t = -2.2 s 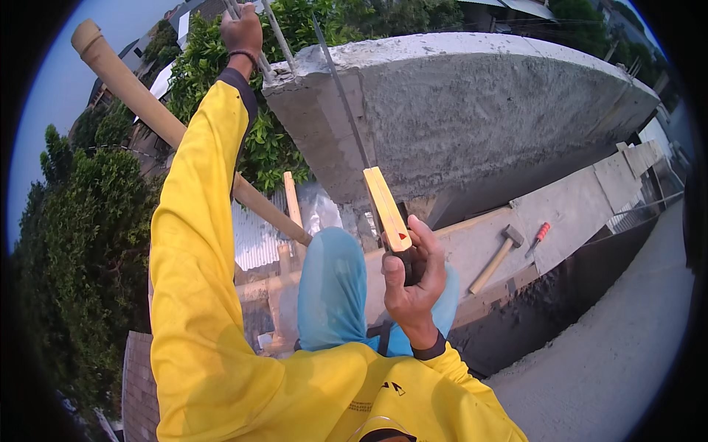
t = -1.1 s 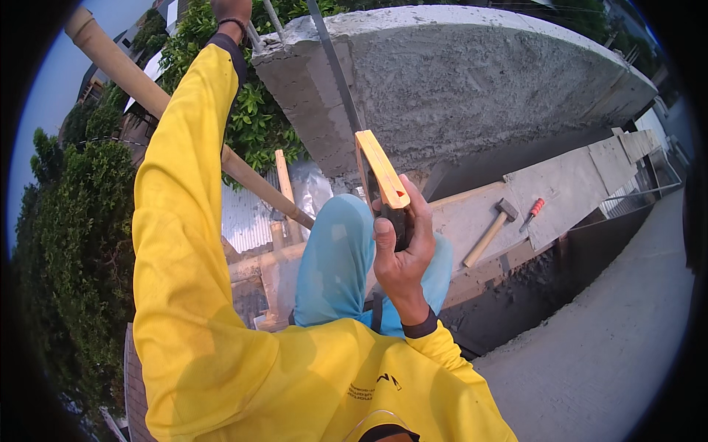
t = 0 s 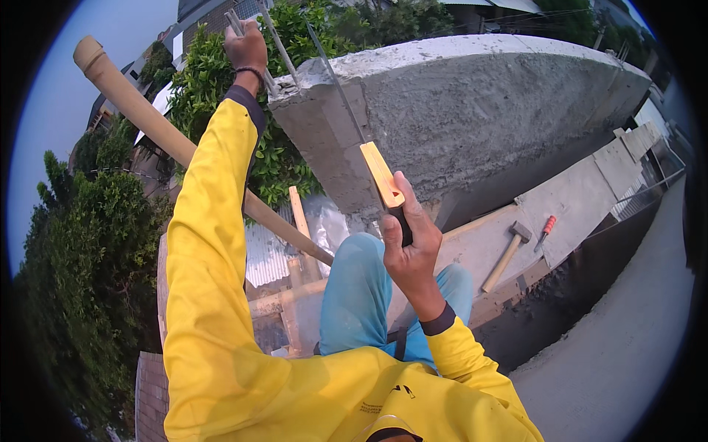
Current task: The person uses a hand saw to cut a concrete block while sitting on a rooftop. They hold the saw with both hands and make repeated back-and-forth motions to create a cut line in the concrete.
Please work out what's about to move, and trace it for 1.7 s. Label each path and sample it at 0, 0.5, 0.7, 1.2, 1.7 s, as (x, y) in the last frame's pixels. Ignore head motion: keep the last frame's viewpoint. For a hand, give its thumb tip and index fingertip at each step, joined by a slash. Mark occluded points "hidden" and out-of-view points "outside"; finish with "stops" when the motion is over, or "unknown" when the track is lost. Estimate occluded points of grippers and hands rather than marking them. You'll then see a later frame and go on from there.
hand saw with orange handle: (360, 135) (344, 82) (354, 109) (494, 204) (533, 257)
left hand: (249, 20)/(249, 25) (243, 24)/(245, 29) (242, 23)/(244, 29) (239, 21)/(239, 28) (230, 21)/(233, 25)
right hand: (384, 211)/(402, 165) (346, 151)/(365, 112) (358, 185)/(372, 157) (475, 265)/(493, 249) (495, 288)/(502, 295)

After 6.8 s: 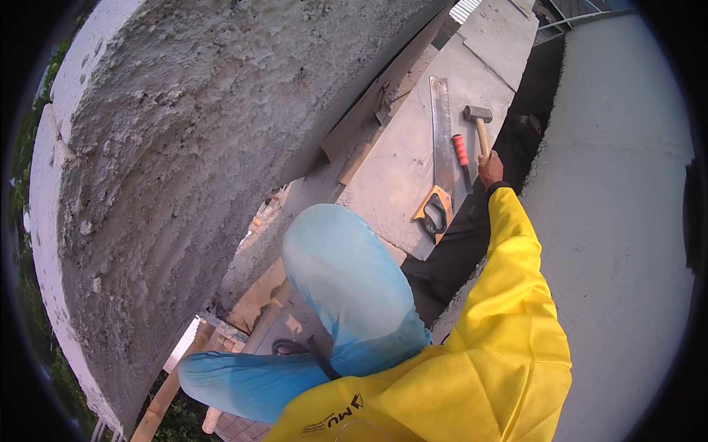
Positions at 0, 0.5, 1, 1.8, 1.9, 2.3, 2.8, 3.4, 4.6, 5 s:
hand saw with orange handle: (442, 164) (442, 164) (442, 160) (507, 163) (399, 168) (64, 144) (230, 288) hidden (47, 138) (43, 137)
hammer with wooden handle: (482, 135) (465, 141) (494, 177) stops
right hand: (481, 154)/(489, 154) (473, 173)/(480, 160) (427, 228)/(433, 212) (498, 297)/(499, 269) (488, 307)/(484, 267) (380, 311)/(363, 238) (435, 365)/(432, 311) (120, 392)/(39, 160) (222, 288)/(186, 147) (193, 250)/(161, 93)

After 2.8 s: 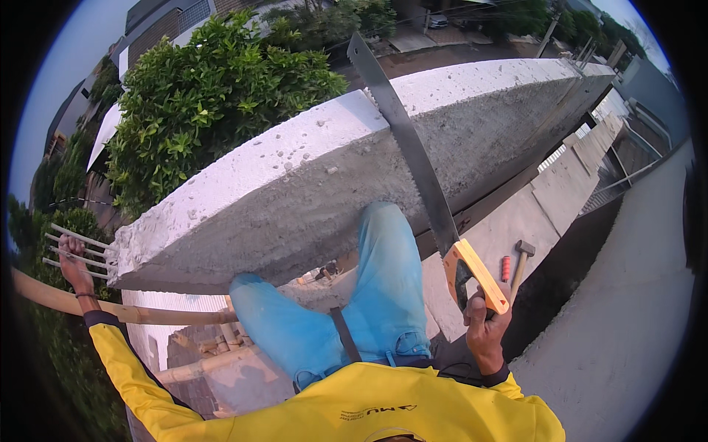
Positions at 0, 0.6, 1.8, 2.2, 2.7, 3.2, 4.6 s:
hand saw with orange handle: (429, 193) (381, 94) (388, 111) (389, 109) (436, 214) (378, 95) (392, 115)
left hand: (62, 241)/(67, 238) (63, 235)/(67, 235) (65, 238)/(69, 237) (67, 250)/(58, 264) (66, 237)/(76, 252) (69, 233)/(77, 243) (69, 235)/(78, 245)
right hand: (472, 287)/(474, 270) (426, 167)/(431, 129) (437, 185)/(437, 157) (448, 168)/(443, 143) (503, 303)/(493, 275) (427, 141)/(421, 127) (455, 175)/(445, 177)

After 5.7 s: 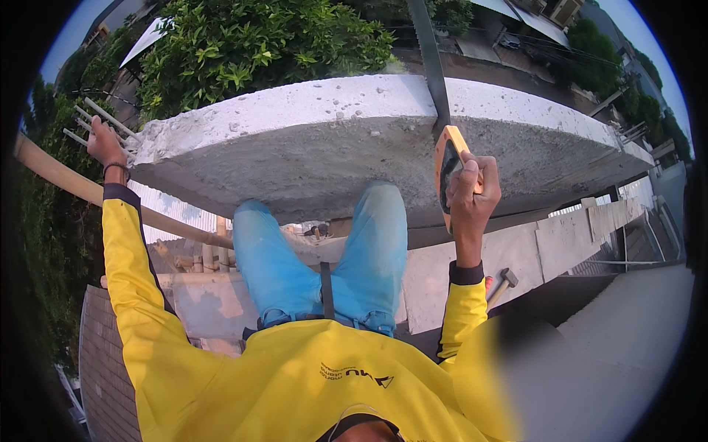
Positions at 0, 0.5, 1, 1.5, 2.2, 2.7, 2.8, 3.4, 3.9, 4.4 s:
hand saw with orange handle: (440, 105) (435, 87) (436, 91) (442, 139) (437, 90) (438, 94) (441, 99) (445, 120) stops
left hand: (96, 116)/(103, 126) (97, 115)/(106, 127) (101, 112)/(117, 123) (103, 112)/(118, 123) (99, 116)/(110, 123) (99, 115)/(110, 117) (100, 114)/(111, 116) (99, 112)/(108, 119) stops
right hand: (469, 184)/(460, 183) (464, 157)/(458, 157) (477, 165)/(465, 168) (482, 211)/(470, 212) (474, 159)/(465, 161) (471, 169)/(463, 170) (477, 176)/(470, 176) (479, 199)/(470, 200) (475, 192)/(467, 191) (471, 198)/(463, 198)

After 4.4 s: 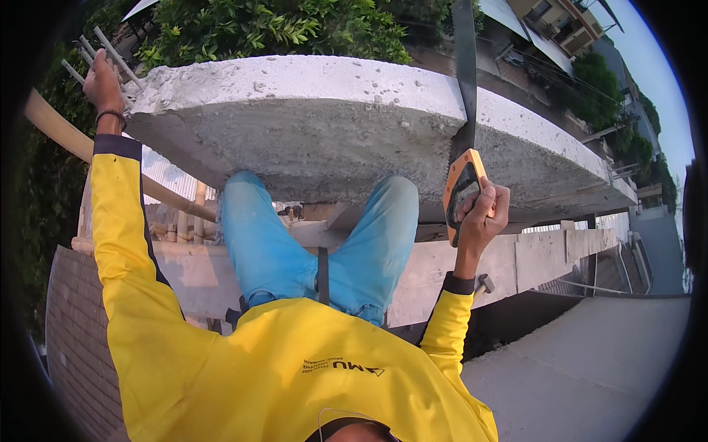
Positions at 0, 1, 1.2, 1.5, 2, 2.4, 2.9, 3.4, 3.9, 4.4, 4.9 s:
hand saw with orange handle: (467, 124) (463, 133) (464, 140) (467, 190) (477, 201) (476, 175) (471, 144) (468, 142) (466, 127) (467, 126) (461, 147)
right hand: (483, 204)/(473, 203) (478, 214)/(470, 212) (480, 223)/(473, 222) (483, 267)/(477, 265) (505, 288)/(496, 288) (505, 255)/(498, 254) (498, 223)/(493, 224) (491, 223)/(486, 222) (489, 201)/(484, 200) (489, 189)/(482, 189) (477, 215)/(475, 211)

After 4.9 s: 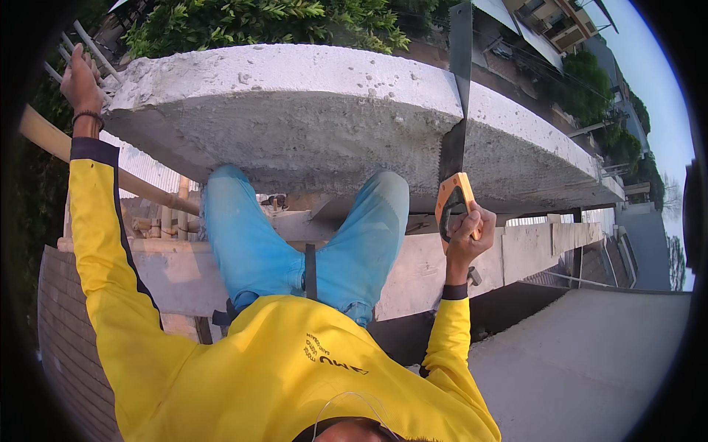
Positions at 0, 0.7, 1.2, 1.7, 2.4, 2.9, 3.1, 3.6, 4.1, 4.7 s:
hand saw with orange handle: (455, 144) (471, 188) (471, 142) (467, 114) (473, 212) (466, 169) (462, 157) (469, 201) (470, 112) (463, 111)
right hand: (470, 214)/(467, 209) (500, 307)/(506, 274) (512, 228)/(508, 203) (508, 187)/(503, 164) (510, 328)/(510, 289) (498, 269)/(499, 242) (493, 258)/(498, 224) (497, 319)/(505, 277) (477, 163)/(483, 146) (471, 170)/(477, 159)

